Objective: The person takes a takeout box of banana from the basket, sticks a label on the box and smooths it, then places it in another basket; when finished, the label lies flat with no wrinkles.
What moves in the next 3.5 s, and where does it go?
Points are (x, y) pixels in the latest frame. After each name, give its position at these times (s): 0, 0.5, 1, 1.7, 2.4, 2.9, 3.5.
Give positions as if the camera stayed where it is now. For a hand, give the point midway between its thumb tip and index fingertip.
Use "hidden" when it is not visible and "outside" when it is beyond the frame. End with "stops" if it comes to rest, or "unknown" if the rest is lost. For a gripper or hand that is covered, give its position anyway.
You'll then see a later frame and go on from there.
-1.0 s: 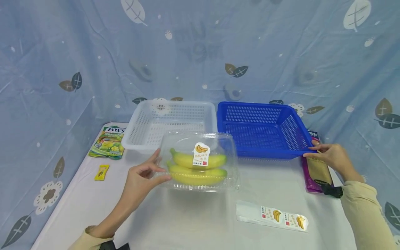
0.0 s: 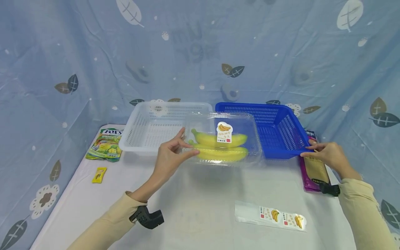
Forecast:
clear plastic box of bananas with label: (223, 140) (234, 135) (246, 133) (260, 129) (260, 127) (256, 128) (256, 132)
left hand: (196, 150) (208, 144) (221, 140) (238, 135) (243, 128) (245, 130) (245, 136)

